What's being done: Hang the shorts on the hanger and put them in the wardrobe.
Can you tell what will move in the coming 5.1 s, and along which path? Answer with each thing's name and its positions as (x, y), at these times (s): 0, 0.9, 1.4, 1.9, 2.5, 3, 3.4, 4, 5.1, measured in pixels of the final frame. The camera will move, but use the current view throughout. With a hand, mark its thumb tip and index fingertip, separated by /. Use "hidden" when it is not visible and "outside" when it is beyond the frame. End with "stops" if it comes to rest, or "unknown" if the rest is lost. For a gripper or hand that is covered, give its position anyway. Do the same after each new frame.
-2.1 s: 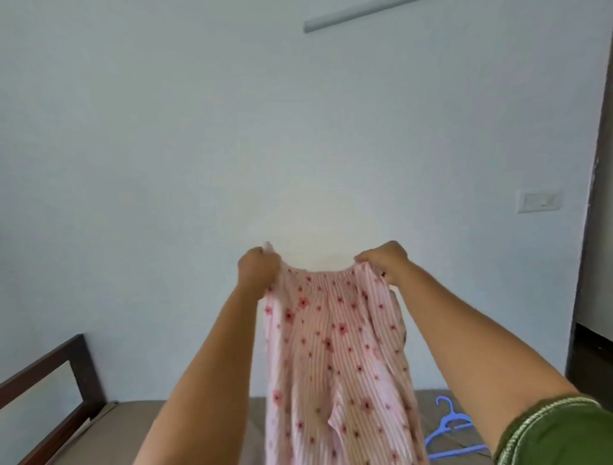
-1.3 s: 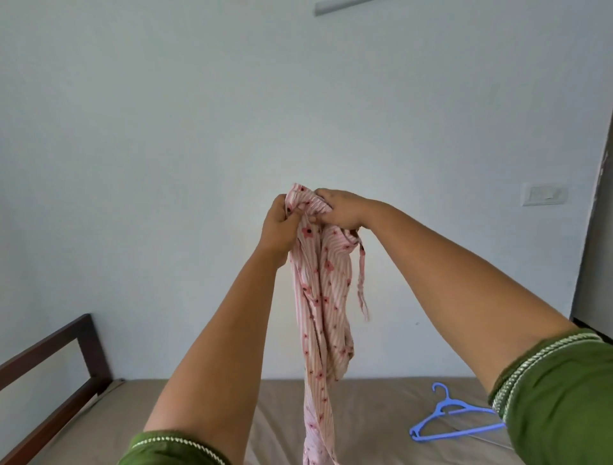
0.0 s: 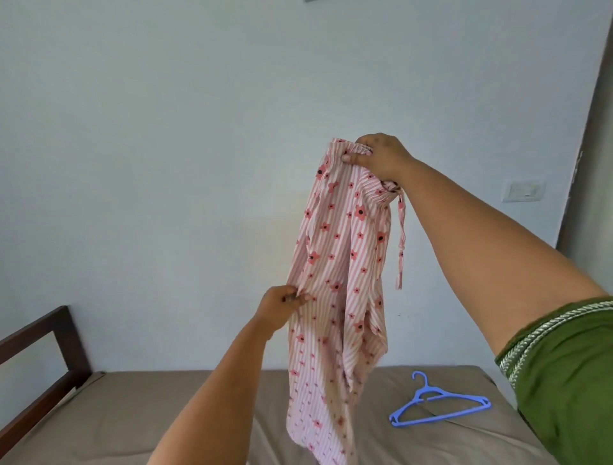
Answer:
pink striped floral shorts: (337, 292) (343, 301) (353, 292) (349, 291) (350, 295) (337, 293) (322, 321) (306, 347) (320, 294)
left hand: (309, 298)/(296, 311) (302, 322)/(294, 317) (329, 306)/(328, 301) (329, 308)/(321, 298) (318, 318)/(311, 321) (288, 318)/(288, 311) (289, 283)/(290, 291) (304, 306)/(288, 290) (274, 371)/(265, 375)
right hand: (342, 157)/(356, 147) (348, 160)/(365, 149) (337, 147)/(345, 155) (350, 142)/(363, 137) (350, 150)/(364, 147) (371, 162)/(388, 153) (359, 235)/(364, 218) (305, 269)/(310, 257) (342, 219)/(341, 217)

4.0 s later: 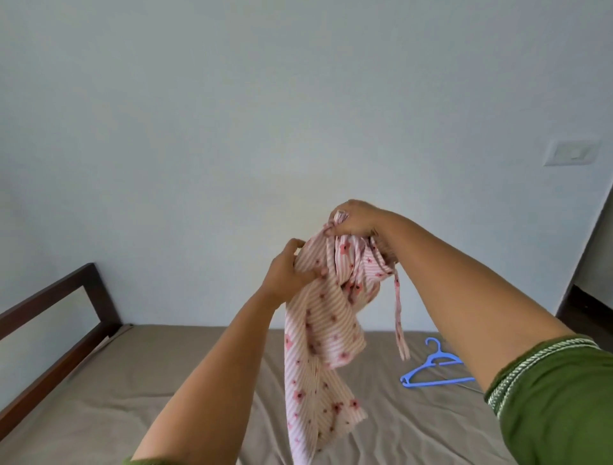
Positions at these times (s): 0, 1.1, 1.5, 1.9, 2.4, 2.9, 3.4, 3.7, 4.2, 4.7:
pink striped floral shorts: (326, 312) (341, 259) (337, 274) (346, 264) (355, 348) (339, 436) (351, 390) (348, 379) (342, 391) (338, 370)
left hand: (324, 270)/(307, 254) (291, 333)/(283, 336) (253, 341)/(253, 335) (316, 254)/(315, 244) (315, 369)/(326, 366) (342, 348)/(354, 355) (336, 336)/(357, 350) (304, 315)/(307, 324) (329, 340)/(323, 339) (317, 331)/(320, 300)
right hand: (326, 233)/(331, 220) (369, 179)/(367, 177) (373, 184)/(373, 180) (325, 209)/(329, 195) (385, 227)/(383, 202) (369, 383)/(347, 417) (377, 359)/(353, 371) (391, 343)/(399, 339) (394, 329)/(394, 320) (399, 311)/(397, 279)

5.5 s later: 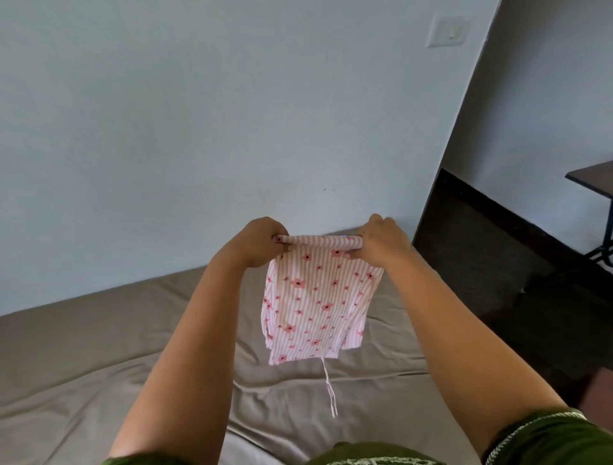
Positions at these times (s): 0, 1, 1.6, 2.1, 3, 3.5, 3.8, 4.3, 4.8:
pink striped floral shorts: (316, 295) (405, 293) (382, 299) (382, 242) (354, 241) (334, 240) (349, 259) (334, 235) (349, 240)
blue plastic hanger: (360, 267) (360, 267) (375, 240) (379, 193) (383, 168) (386, 146) (356, 155) (356, 158) (363, 146)
left hand: (289, 244)/(284, 249) (362, 267)/(352, 269) (338, 274)/(333, 277) (332, 251)/(329, 255) unknown
right hand: (341, 255)/(361, 242) (410, 268)/(407, 268) (383, 271)/(382, 269) (391, 230)/(376, 232) unknown

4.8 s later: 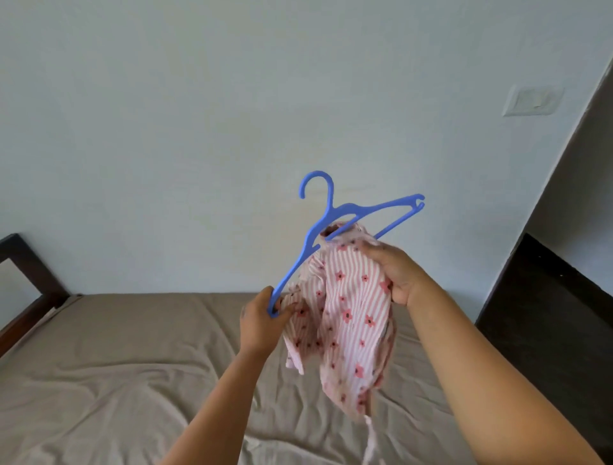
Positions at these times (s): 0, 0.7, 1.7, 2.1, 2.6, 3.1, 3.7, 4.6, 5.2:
pink striped floral shorts: (345, 312) (369, 335) (379, 353) (336, 350) (349, 335) (346, 317) (358, 347) (351, 355) (322, 324)
blue plastic hanger: (340, 225) (295, 313) (296, 275) (297, 255) (252, 295) (300, 375) (322, 360) (292, 307) (233, 228)
left hand: (292, 310)/(272, 314) (286, 356)/(285, 353) (321, 294)/(334, 300) (316, 300)/(316, 284) (288, 290)/(281, 312) (280, 308)/(310, 347) (321, 309)/(345, 335) (309, 304)/(308, 298) (289, 287)/(293, 269)
right hand: (354, 246)/(347, 249) (390, 275)/(380, 275) (417, 333)/(387, 318) (379, 307)/(350, 350) (367, 282)/(359, 280) (368, 270)/(357, 264) (362, 292)/(344, 282) (375, 281)/(373, 279) (349, 295)/(356, 280)

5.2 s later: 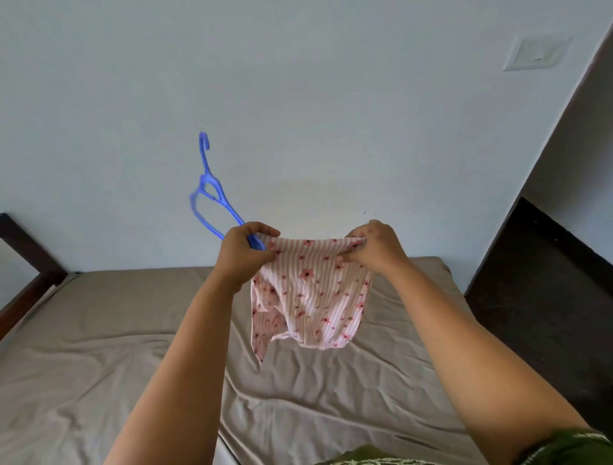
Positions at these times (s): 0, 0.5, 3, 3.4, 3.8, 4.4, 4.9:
pink striped floral shorts: (309, 290) (324, 306) hidden hidden (325, 307) (304, 319) (296, 309)
blue plastic hanger: (215, 197) (248, 240) hidden (346, 243) (337, 246) (334, 248) (330, 249)
left hand: (275, 256)/(278, 237) (281, 268)/(264, 241) unknown
right hand: (336, 262)/(343, 246) (334, 232)/(338, 229) unknown

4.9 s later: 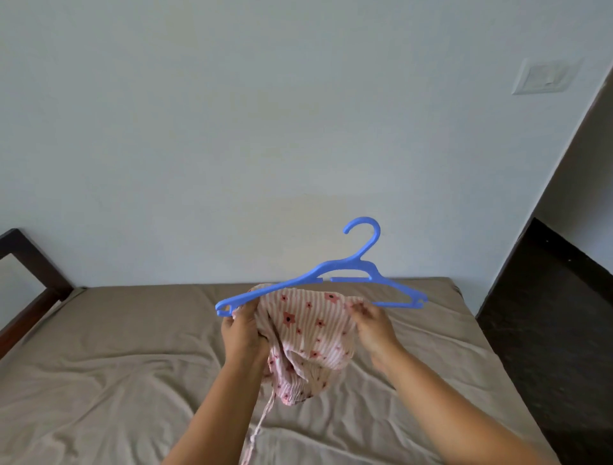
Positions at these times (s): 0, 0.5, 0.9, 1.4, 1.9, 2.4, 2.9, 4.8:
pink striped floral shorts: (305, 337) (326, 353) (297, 336) (273, 324) (327, 342) (342, 340) outside hidden
blue plastic hanger: (340, 274) (328, 264) (316, 253) (296, 248) (302, 241) (348, 276) outside hidden
left hand: (262, 296)/(255, 293) (253, 305)/(259, 309) (235, 297)/(230, 304) (327, 287)/(321, 282) (345, 288)/(330, 273) (303, 289)/(284, 265) outside unknown
right hand: (346, 304)/(342, 311) (377, 273)/(396, 254) (331, 249)/(341, 252) (307, 242)/(318, 239) (316, 236)/(324, 231) (362, 273)/(383, 280) outside unknown

